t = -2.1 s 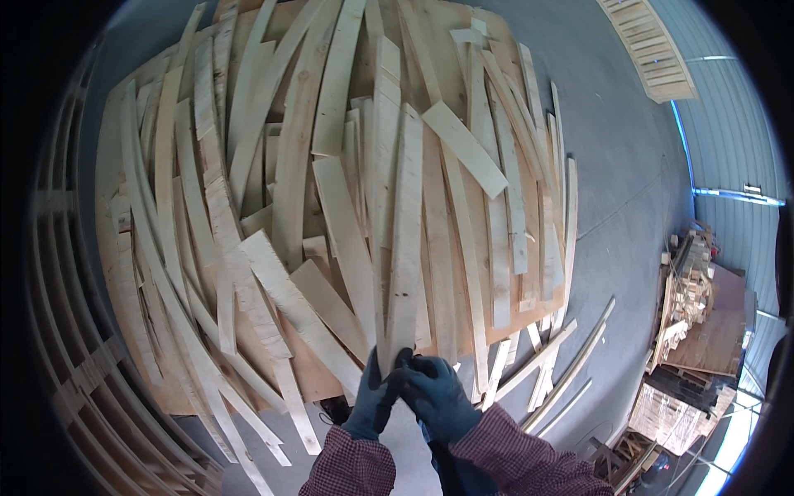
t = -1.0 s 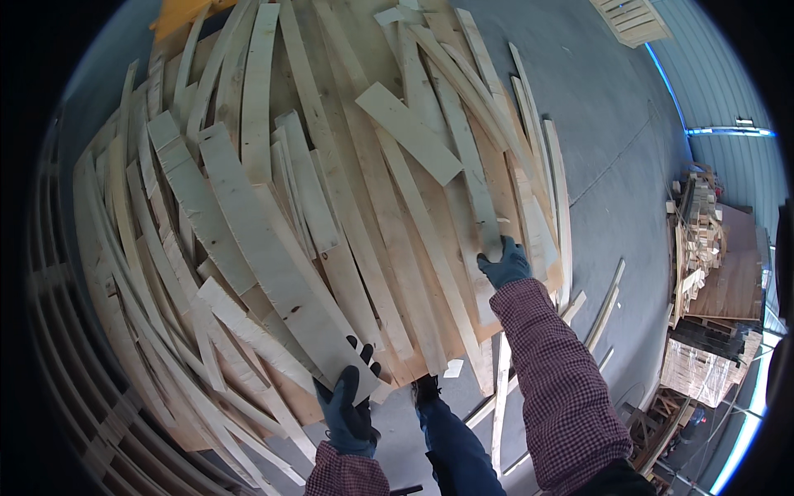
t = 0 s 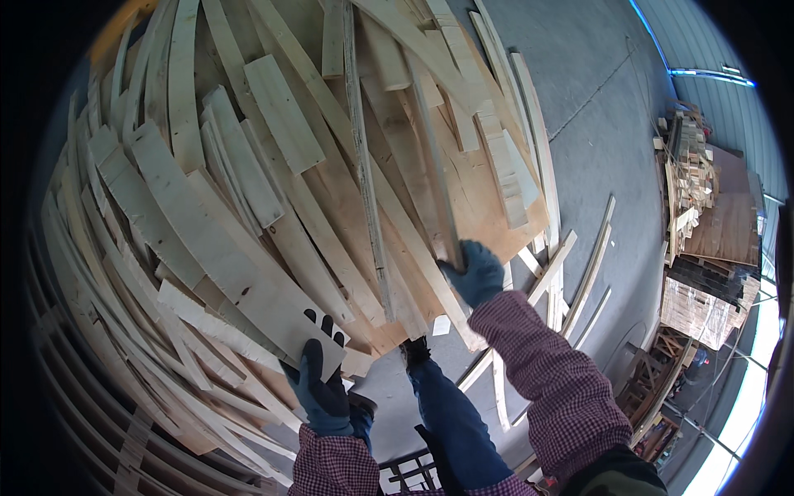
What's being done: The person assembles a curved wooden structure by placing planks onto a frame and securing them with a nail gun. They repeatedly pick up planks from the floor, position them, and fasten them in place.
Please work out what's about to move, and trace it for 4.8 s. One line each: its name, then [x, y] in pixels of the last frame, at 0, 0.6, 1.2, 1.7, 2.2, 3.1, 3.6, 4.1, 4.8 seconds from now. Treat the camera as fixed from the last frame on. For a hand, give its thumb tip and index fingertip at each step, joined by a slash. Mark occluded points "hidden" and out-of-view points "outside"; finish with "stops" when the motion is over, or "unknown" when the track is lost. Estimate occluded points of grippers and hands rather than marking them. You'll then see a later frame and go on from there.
bunch of long wide planks: [205, 254] [207, 251] [210, 249] [208, 257] [211, 254] [200, 268] [200, 317] outside hidden
short pale board: [521, 174] [521, 174] [499, 174] [519, 128] [302, 184] [428, 167] [457, 256] [472, 434] outside
long pale knotty plank: [432, 155] [436, 189] hidden hidden hidden hidden hidden hidden hidden
medium plank with pinkish end: hidden hidden hidden hidden [252, 162] [271, 209] stops
left hand: [307, 346]/[287, 326] [312, 339]/[287, 322] [316, 328]/[297, 316] [323, 332]/[304, 318] [320, 339]/[303, 322] [306, 354]/[305, 333] [311, 427]/[300, 410] outside unknown
right hand: [439, 265]/[458, 248] [457, 287]/[470, 265] [500, 192]/[523, 182] [512, 138]/[511, 142] [331, 200]/[340, 179] [424, 186]/[439, 172] [467, 284]/[473, 268] [479, 430]/[472, 406] outside

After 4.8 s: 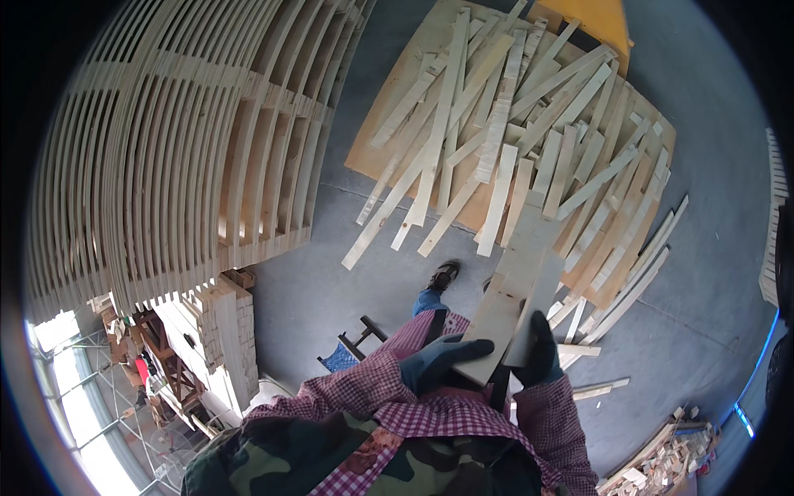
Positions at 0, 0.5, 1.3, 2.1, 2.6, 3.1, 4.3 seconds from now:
bunch of long wide planks: [515, 285] [463, 324] [409, 423] [488, 463] outside outside outside
short pale board: [533, 308] [477, 370] [394, 454] [335, 461] [318, 464] [330, 478] outside
left hand: [488, 342]/[493, 347] [435, 391]/[437, 400] [387, 446]/[382, 440] [433, 488]/[451, 480] outside outside outside
right hand: [539, 313]/[515, 304] [483, 380]/[463, 355] [391, 463]/[392, 443] [334, 462]/[342, 455] [318, 465]/[323, 460] [331, 481]/[334, 475] outside

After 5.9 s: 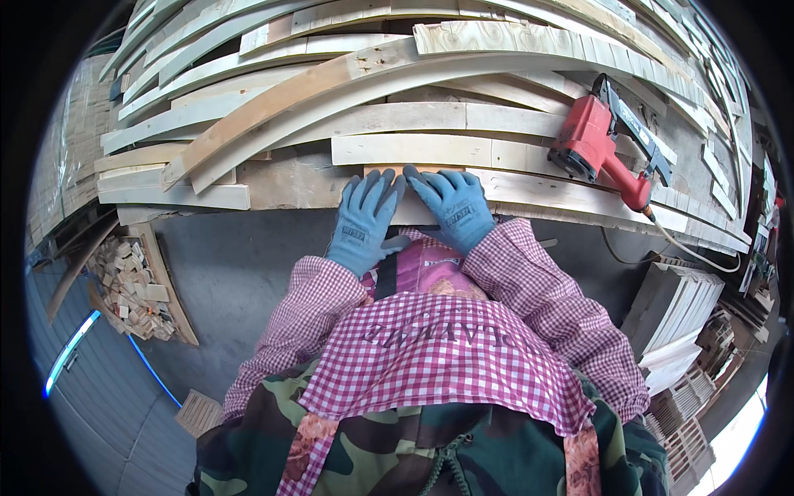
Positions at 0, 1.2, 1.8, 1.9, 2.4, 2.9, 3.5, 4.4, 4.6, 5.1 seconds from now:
short pale board: [416, 201] [415, 185] [414, 185] [415, 186] [415, 185] [417, 183] [411, 179] hidden hidden hidden
left hand: [404, 238]/[400, 181] [416, 207]/[418, 174] [374, 191]/[367, 186] [373, 194]/[366, 188] [373, 191]/[364, 189] [377, 189]/[367, 189] [326, 265]/[316, 257] [276, 349]/[279, 346] [259, 353]/[262, 350] [220, 337]/[227, 335]
right hand: [425, 229]/[412, 178] [477, 207]/[475, 167] [479, 208]/[478, 169] [476, 210]/[476, 170] [467, 211]/[472, 169] [475, 209]/[483, 161] [501, 217]/[507, 177] [220, 277]/[214, 264] [190, 270]/[187, 259] [148, 256]/[148, 248]

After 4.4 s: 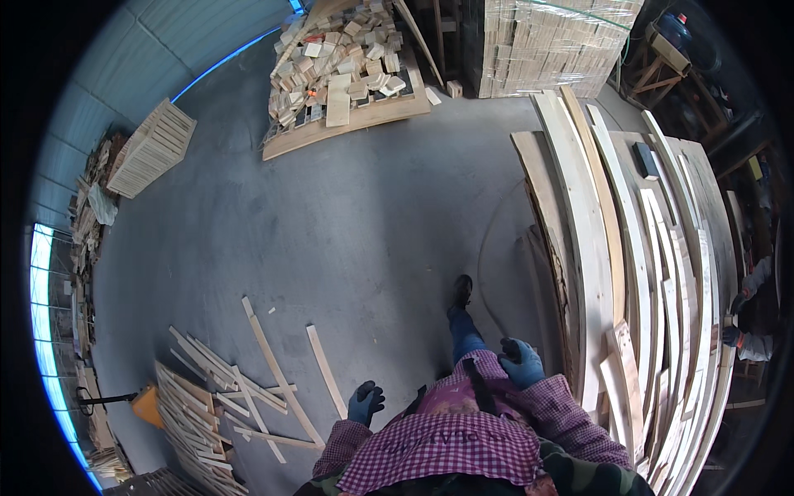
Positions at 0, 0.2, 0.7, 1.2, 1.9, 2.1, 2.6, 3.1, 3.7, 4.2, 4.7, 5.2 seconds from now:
short tan board: [432, 95] [432, 95] [432, 95] [432, 95] [432, 95] [432, 95] [431, 100] [431, 102] [442, 106] [412, 66] [376, 46] [391, 45]
left hand: [375, 390]/[371, 383] [350, 357]/[350, 354] [338, 272]/[337, 278] [342, 100]/[338, 106] [401, 109]/[405, 105] [416, 110]/[417, 110] [420, 104]/[420, 110] [424, 99]/[423, 107] [411, 117]/[410, 121] [407, 70]/[406, 80] [375, 48]/[388, 59] [399, 76]/[414, 81]
right hand: [499, 359]/[505, 342] [488, 294]/[492, 279] [463, 171]/[467, 166] [460, 150]/[469, 152] [445, 129]/[455, 132] [440, 123]/[449, 121] [437, 116]/[438, 111] [418, 111]/[424, 106] [446, 112]/[440, 119] [408, 74]/[415, 76] [376, 65]/[388, 68] [360, 72]/[374, 63]

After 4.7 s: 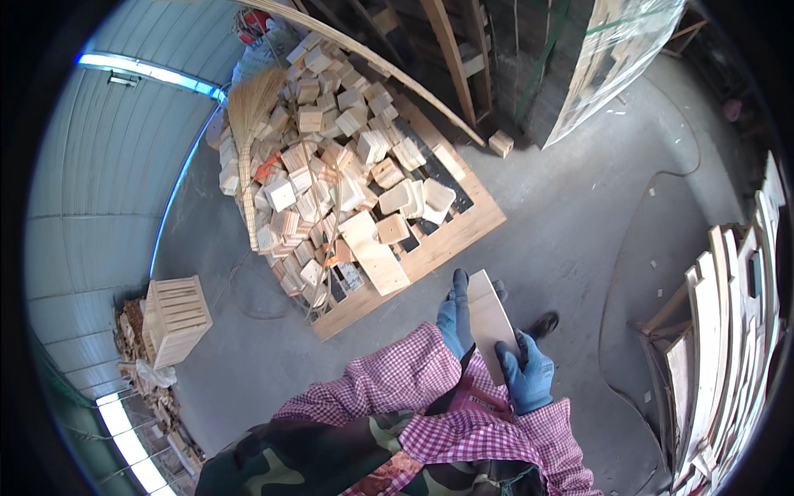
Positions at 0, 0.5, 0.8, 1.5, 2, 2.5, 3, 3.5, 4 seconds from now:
short tan board: [493, 325] [577, 423] [555, 472] outside outside outside outside outside outside
left hand: [458, 272]/[491, 281] [576, 413]/[584, 381] [569, 448]/[574, 435] outside outside outside outside outside outside
right hand: [505, 350]/[519, 333] [528, 450]/[552, 446] outside/[533, 495] outside outside outside outside outside outside

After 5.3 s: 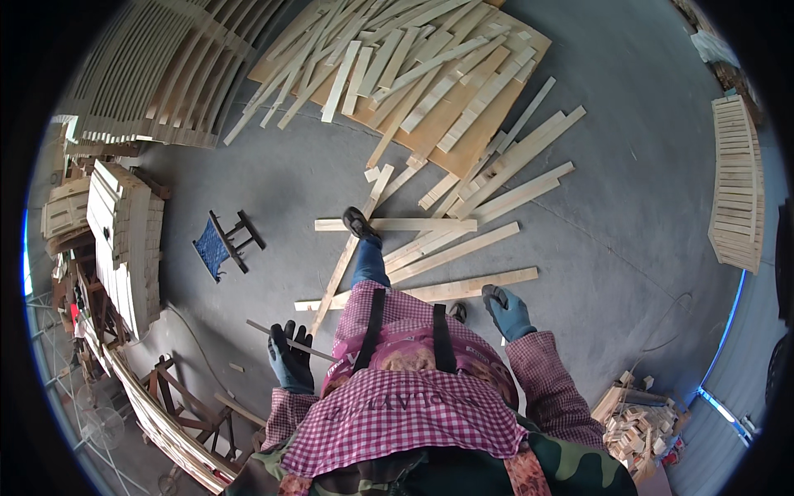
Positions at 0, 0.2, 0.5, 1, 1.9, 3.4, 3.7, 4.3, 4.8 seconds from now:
short tan board: [292, 342] [251, 287] [196, 245] [178, 204] [182, 103] [276, 91] [286, 89] [292, 85] [296, 86]
long plank with saw marks: [486, 99] [486, 99] [486, 99] [486, 99] [486, 99] [491, 104] [491, 112] [446, 89] [436, 90]
long orange-brown plank: hidden hidden [467, 107] [467, 107] [467, 107] [467, 107] [470, 109] [443, 96] [452, 95]
left hand: [272, 328]/[276, 324] [232, 273]/[242, 276] [179, 230]/[191, 234] [161, 185]/[177, 199] [178, 84]/[187, 99] [278, 80]/[279, 94] [291, 76]/[290, 91] [297, 72]/[294, 87] [301, 79]/[296, 93]
right hand: [488, 298]/[485, 290] [440, 267]/[441, 261] [355, 184]/[365, 177] [348, 135]/[358, 133] [340, 123]/[348, 125] [453, 130]/[484, 130] [446, 126]/[472, 137] [419, 105]/[435, 99] [466, 92]/[484, 101]

